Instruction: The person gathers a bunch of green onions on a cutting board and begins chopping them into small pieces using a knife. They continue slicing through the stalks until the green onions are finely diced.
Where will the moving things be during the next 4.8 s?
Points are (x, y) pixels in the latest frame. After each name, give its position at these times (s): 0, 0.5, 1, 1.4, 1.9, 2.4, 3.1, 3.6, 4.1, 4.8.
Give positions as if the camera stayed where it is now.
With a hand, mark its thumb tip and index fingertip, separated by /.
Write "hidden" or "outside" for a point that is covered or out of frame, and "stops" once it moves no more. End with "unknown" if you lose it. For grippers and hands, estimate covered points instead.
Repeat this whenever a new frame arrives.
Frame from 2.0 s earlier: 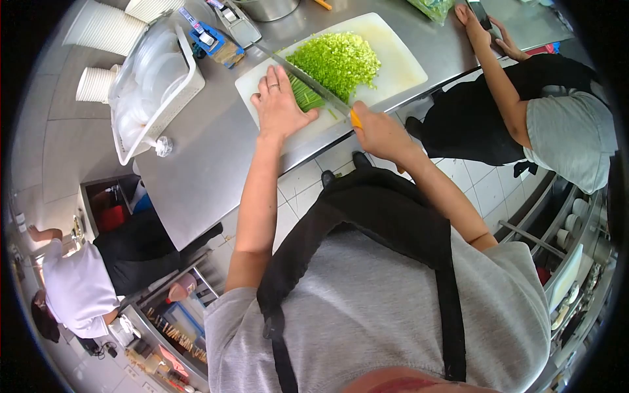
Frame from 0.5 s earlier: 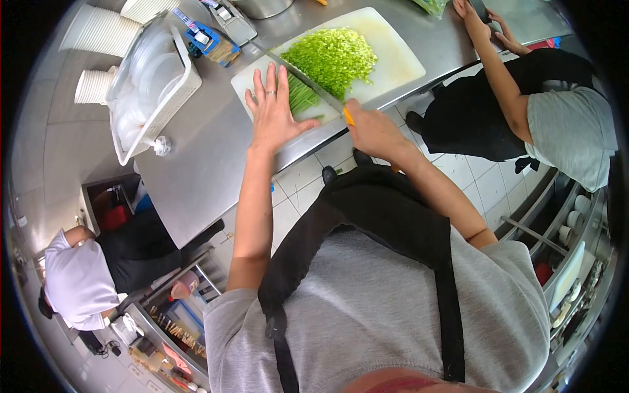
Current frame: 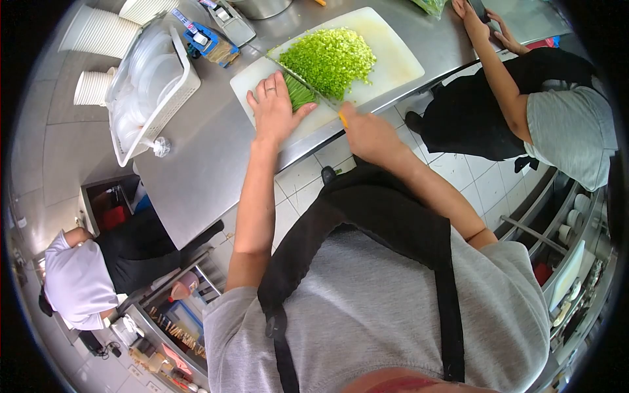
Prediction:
long knife with yellow handle: (322, 96) (320, 98) (320, 97) (322, 100) (334, 112) (325, 105) (337, 116) (335, 115) (324, 102) (320, 103)
left hand: (314, 104)/(277, 69) (312, 109)/(274, 72) (307, 98)/(269, 72) (284, 82)/(277, 81) stops
right hand: (355, 125)/(350, 113) (353, 126)/(348, 114) (355, 125)/(350, 114) (351, 125)/(349, 114) (373, 141)/(366, 128) (361, 131)/(352, 117) (370, 143)/(366, 131) (374, 142)/(368, 130) (354, 126)/(350, 113) (350, 127)/(347, 115)

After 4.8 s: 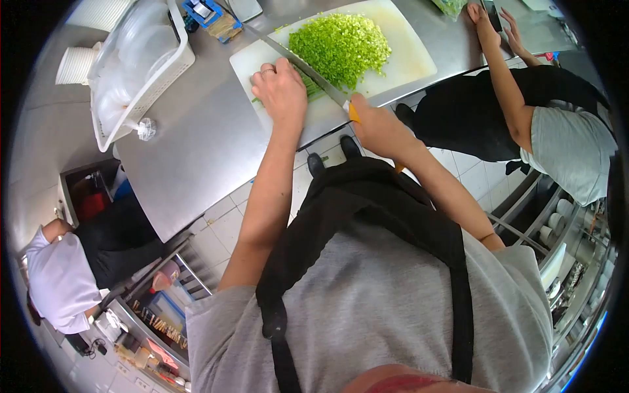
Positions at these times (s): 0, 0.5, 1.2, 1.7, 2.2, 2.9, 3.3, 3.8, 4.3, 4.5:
long knife with yellow handle: (331, 90) (344, 107) (345, 108) (336, 97) (334, 99) (341, 107) (345, 102) (332, 98) (341, 93) (342, 94)
left hand: (290, 68)/(287, 65) (287, 68)/(284, 63) (287, 68)/(283, 64) (286, 67)/(282, 64) (287, 69)/(283, 66) (286, 70)/(283, 67) (284, 69)/(281, 67) (285, 70)/(282, 66) (287, 60)/(279, 55) (300, 72)/(271, 51)
right hand: (361, 119)/(359, 106) (382, 144)/(379, 130) (388, 147)/(384, 133) (372, 130)/(368, 114) (368, 129)/(364, 114) (377, 140)/(372, 125) (370, 132)/(372, 116) (359, 124)/(359, 107) (370, 122)/(371, 106) (370, 121)/(371, 106)

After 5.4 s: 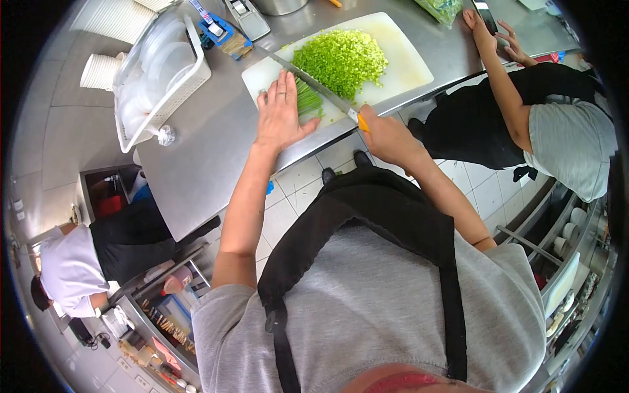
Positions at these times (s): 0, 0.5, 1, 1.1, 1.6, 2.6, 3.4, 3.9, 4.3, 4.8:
long knife with yellow handle: (340, 103) (339, 109) (337, 111) (337, 111) (335, 109) (341, 117) (337, 116) (334, 112) (339, 119) (340, 118)
left hand: (314, 116)/(288, 70) (314, 102)/(290, 73) (314, 104)/(287, 72) (315, 106)/(285, 72) (295, 81)/(281, 75) (289, 84)/(287, 81) stops
right hand: (370, 127)/(366, 115) (369, 132)/(364, 121) (366, 135)/(361, 125) (365, 135)/(361, 124) (362, 134)/(361, 124) (376, 145)/(371, 135) (370, 143)/(364, 131) (369, 138)/(364, 124) (370, 145)/(365, 132) (377, 148)/(373, 135)

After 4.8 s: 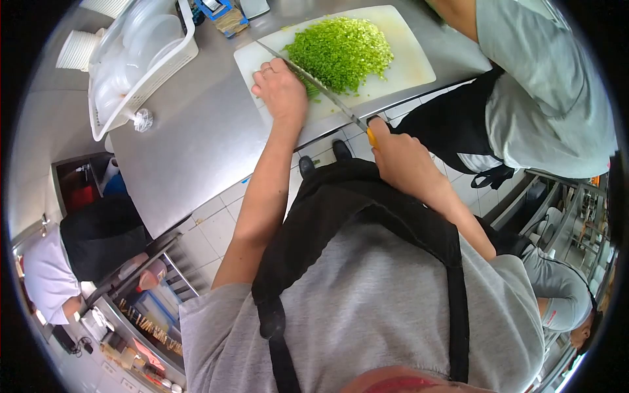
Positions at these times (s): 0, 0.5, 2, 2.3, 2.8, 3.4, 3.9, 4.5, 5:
long knife with yellow handle: (346, 110) (337, 98) (354, 108) (338, 93) (340, 99) (342, 105) (351, 112) (348, 112) (345, 107)
right hand: (383, 145)/(380, 131) (364, 126)/(365, 113) (390, 145)/(386, 132) (366, 120)/(367, 110) (374, 129)/(368, 115) (375, 135)/(369, 123) (381, 144)/(380, 131) (381, 143)/(376, 129) (375, 138)/(374, 124)

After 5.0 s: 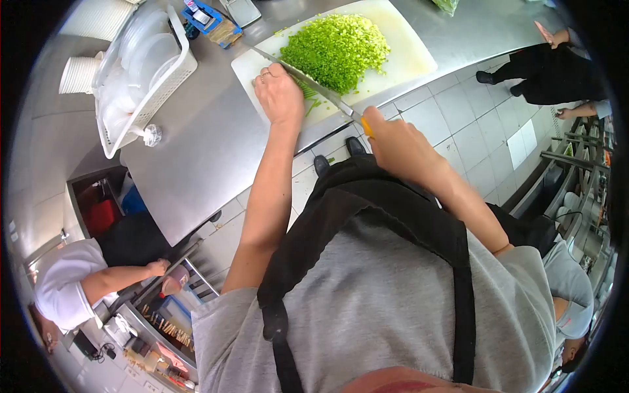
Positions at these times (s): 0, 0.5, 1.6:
long knife with yellow handle: (343, 106) (328, 96) (326, 97)
left hand: (281, 72)/(280, 71) (281, 72)/(279, 73) (280, 85)/(272, 75)
right hand: (376, 134)/(374, 120) (359, 119)/(355, 106) (354, 120)/(353, 108)

